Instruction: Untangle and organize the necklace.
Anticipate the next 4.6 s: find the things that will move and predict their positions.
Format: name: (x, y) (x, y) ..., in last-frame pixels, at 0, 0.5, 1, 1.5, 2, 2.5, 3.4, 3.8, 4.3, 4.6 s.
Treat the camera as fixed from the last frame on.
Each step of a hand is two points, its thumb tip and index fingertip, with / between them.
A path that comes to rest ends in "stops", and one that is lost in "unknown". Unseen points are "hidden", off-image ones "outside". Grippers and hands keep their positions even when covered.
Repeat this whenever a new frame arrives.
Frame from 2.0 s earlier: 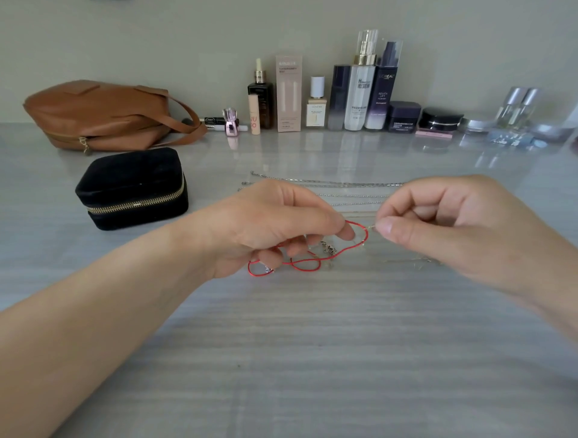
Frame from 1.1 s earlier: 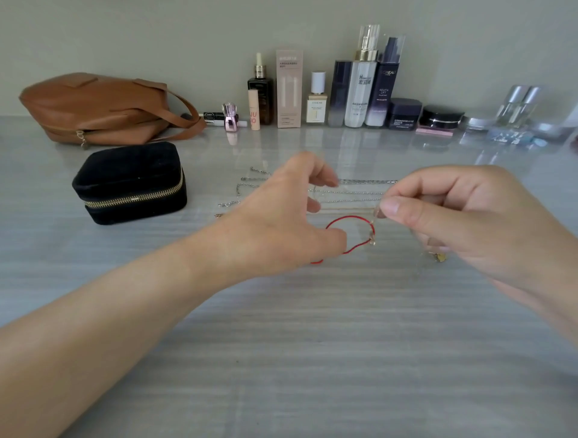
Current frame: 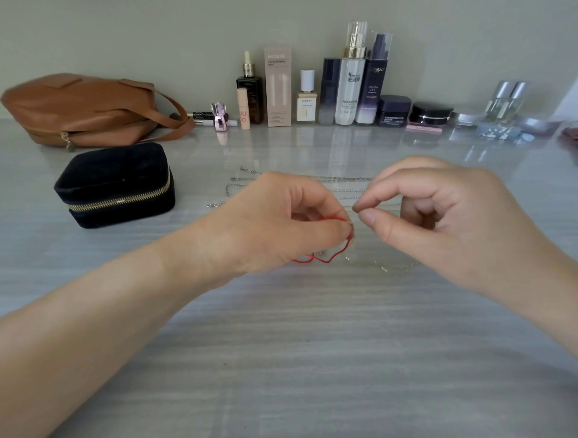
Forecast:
red cord necklace: (325, 255) (313, 259) (317, 235) (296, 254) (290, 251) (289, 257) (287, 290) (281, 271) stops
thin gold necklace with gold pendant: (379, 266) (349, 276) (366, 268) (361, 266) (342, 245) (372, 265) (370, 268) (369, 242) (331, 113) (295, 89)
left hand: (357, 232)/(357, 240) (347, 237)/(347, 245) (330, 242)/(329, 248) (322, 237)/(331, 240) (316, 233)/(319, 234) (316, 250)/(321, 244) (346, 285)/(327, 272) (341, 198)/(354, 200) (336, 130)/(349, 150) (285, 78)/(266, 112)
right hand: (358, 222)/(356, 225) (333, 279)/(349, 249) (352, 242)/(350, 254) (342, 229)/(337, 246) (340, 254)/(347, 260) (377, 215)/(371, 218) (409, 248)/(422, 247) (394, 196)/(393, 193) (341, 82)/(338, 83) (380, 39)/(380, 30)

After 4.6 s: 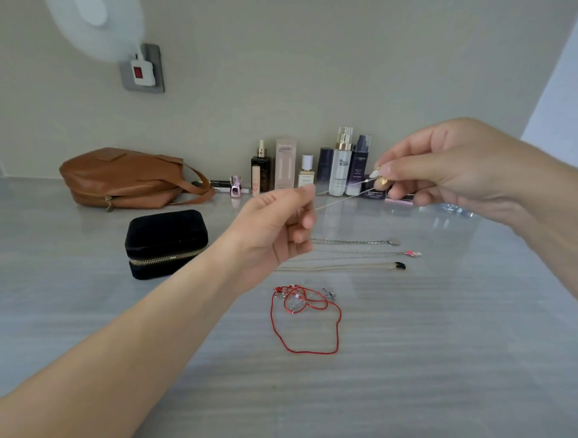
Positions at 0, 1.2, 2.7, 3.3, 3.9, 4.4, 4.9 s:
thin gold necklace with gold pendant: (330, 199) (341, 287) hidden hidden (346, 285) stops
thin silver chain necklace: (329, 295) (329, 295) (321, 279) (331, 264) (336, 262) (337, 246) (339, 247)
left hand: (319, 187)/(311, 209) (267, 272)/(262, 286) (320, 272)/(324, 266) (334, 257)/(333, 268) (337, 249)/(335, 257) (339, 240)/(330, 255) (335, 245)/(347, 257)
right hand: (374, 172)/(375, 170) (402, 274)/(399, 273) (328, 273)/(331, 274) (327, 266)/(331, 263) (325, 276)/(336, 251) (339, 247)/(342, 253) (343, 242)/(345, 249)

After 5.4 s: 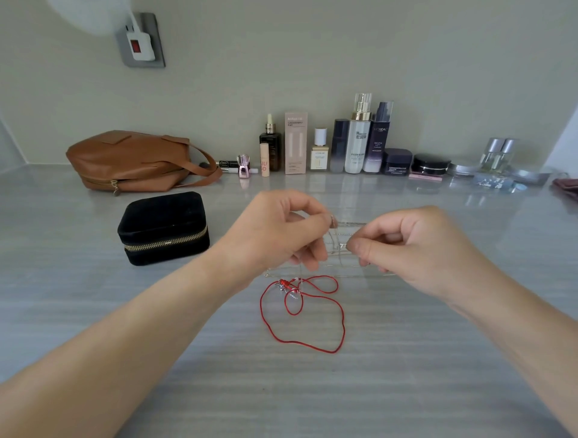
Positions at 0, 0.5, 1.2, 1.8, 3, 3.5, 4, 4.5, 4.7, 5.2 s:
red cord necklace: (303, 308) (303, 308) (303, 308) (297, 290) (290, 316) (292, 328) stops
thin silver chain necklace: (338, 239) (351, 233) (358, 225) (344, 137) (403, 112) (409, 87) (328, 154) (365, 169) (376, 207) (373, 276)
left hand: (332, 217)/(340, 227) (332, 213)/(338, 225) (350, 226)/(356, 218) (325, 191)/(334, 203) (323, 306)/(330, 308) (368, 280)/(349, 274) (319, 165)/(351, 178) (315, 197)/(317, 203) (316, 226)/(316, 231) (303, 279)/(298, 281)
right hand: (343, 243)/(345, 252) (361, 219)/(362, 231) (358, 210)/(358, 215) (388, 88)/(391, 93) outside outside (358, 28)/(356, 42) (451, 135)/(449, 142) (460, 192)/(460, 193) (452, 279)/(457, 289)

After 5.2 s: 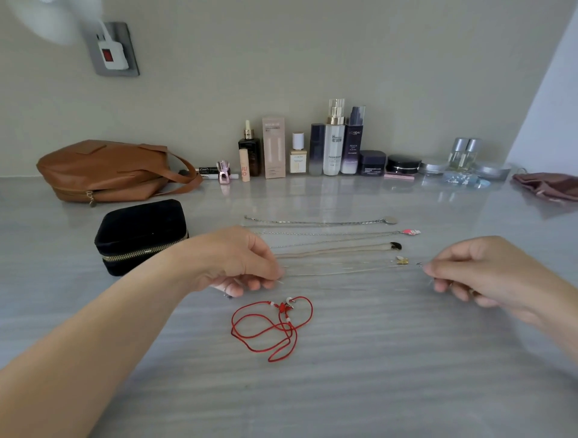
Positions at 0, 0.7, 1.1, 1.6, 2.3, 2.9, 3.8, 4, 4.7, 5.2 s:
red cord necklace: (274, 327) (274, 327) (274, 327) (265, 323) (268, 305) (293, 301) (288, 274) (274, 262) (306, 201) (326, 260)
thin silver chain necklace: (348, 272) (347, 289) (328, 289) stops
left hand: (284, 279)/(280, 281) (277, 286)/(258, 287) (298, 294)/(275, 299) (297, 275)/(287, 276) (276, 262)/(275, 267) (321, 237)/(312, 250) (316, 217)/(313, 229) (308, 210)/(302, 222) (266, 207)/(231, 228) (195, 309)/(205, 300)
right hand: (423, 271)/(428, 280) (415, 274)/(436, 286) (395, 260)/(411, 270) (285, 249)/(290, 258) (290, 308)/(301, 309) (341, 265)/(349, 264) (340, 215)/(359, 218) (341, 215)/(359, 216) (416, 163)/(430, 159) (460, 271)/(462, 272)

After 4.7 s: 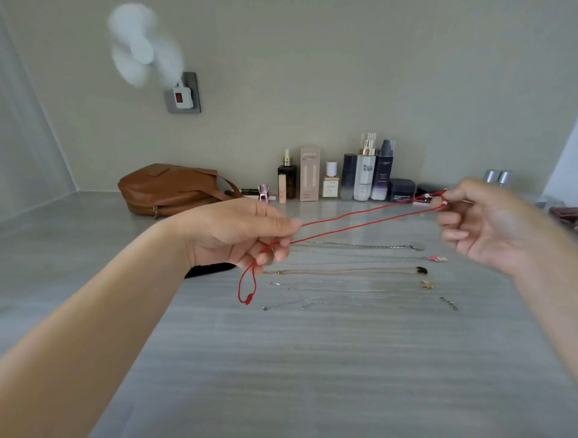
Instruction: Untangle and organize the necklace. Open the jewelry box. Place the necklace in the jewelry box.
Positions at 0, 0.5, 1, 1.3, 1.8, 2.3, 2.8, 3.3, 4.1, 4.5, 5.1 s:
red cord necklace: (339, 224) (354, 278) (352, 317) (338, 329) stops
black zippered jewelry box: (208, 269) (208, 269) (208, 269) (208, 269) (199, 247) (192, 271) (191, 264) (191, 265) (200, 269) (211, 271) (199, 270)
left hand: (311, 230)/(284, 244) (256, 304)/(257, 301) (262, 316)/(252, 325) (261, 307)/(238, 307) (213, 263)/(201, 220) (198, 225)/(202, 227) (167, 185)/(192, 210) (150, 176)/(185, 209) (166, 198)/(193, 229) (145, 199)/(184, 215) (253, 216)/(258, 221)
right hand: (438, 198)/(450, 196) (477, 294)/(480, 296) (479, 326)/(488, 336) (464, 311)/(479, 319) (265, 269)/(272, 258) (210, 284)/(229, 243) (204, 209)/(228, 206) (195, 216)/(204, 222) (222, 295)/(216, 270) (228, 321)/(214, 294) (352, 309)/(357, 293)

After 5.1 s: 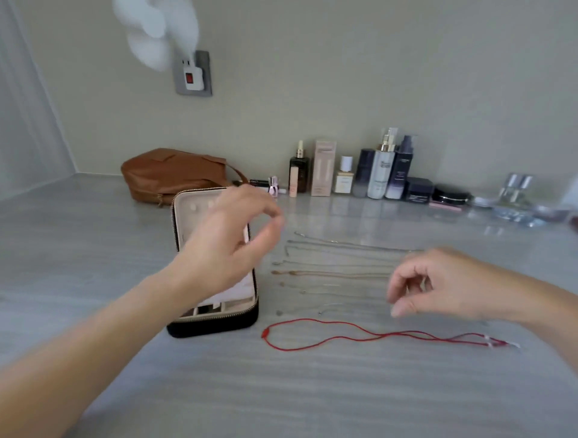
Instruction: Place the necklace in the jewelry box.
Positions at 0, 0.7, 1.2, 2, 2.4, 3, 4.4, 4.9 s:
red cord necklace: (379, 336) (357, 288) (258, 217) (201, 228) (194, 239) (191, 223) (199, 229) (198, 231)
black zippered jewelry box: (217, 284) (217, 284) (217, 284) (217, 284) (209, 268) stops
left hand: (280, 215)/(282, 220) (369, 215)/(410, 257) (248, 211)/(256, 237) (169, 167)/(171, 182) (196, 219)/(194, 224) (193, 214)/(194, 221) (192, 212)/(193, 226) (193, 212)/(192, 225)
right hand: (383, 323)/(387, 305) (361, 232)/(365, 237) (275, 204)/(284, 224) (195, 199)/(194, 207) (190, 202)/(187, 202) (203, 193)/(213, 199) (196, 207)/(206, 209) (198, 206)/(206, 212)

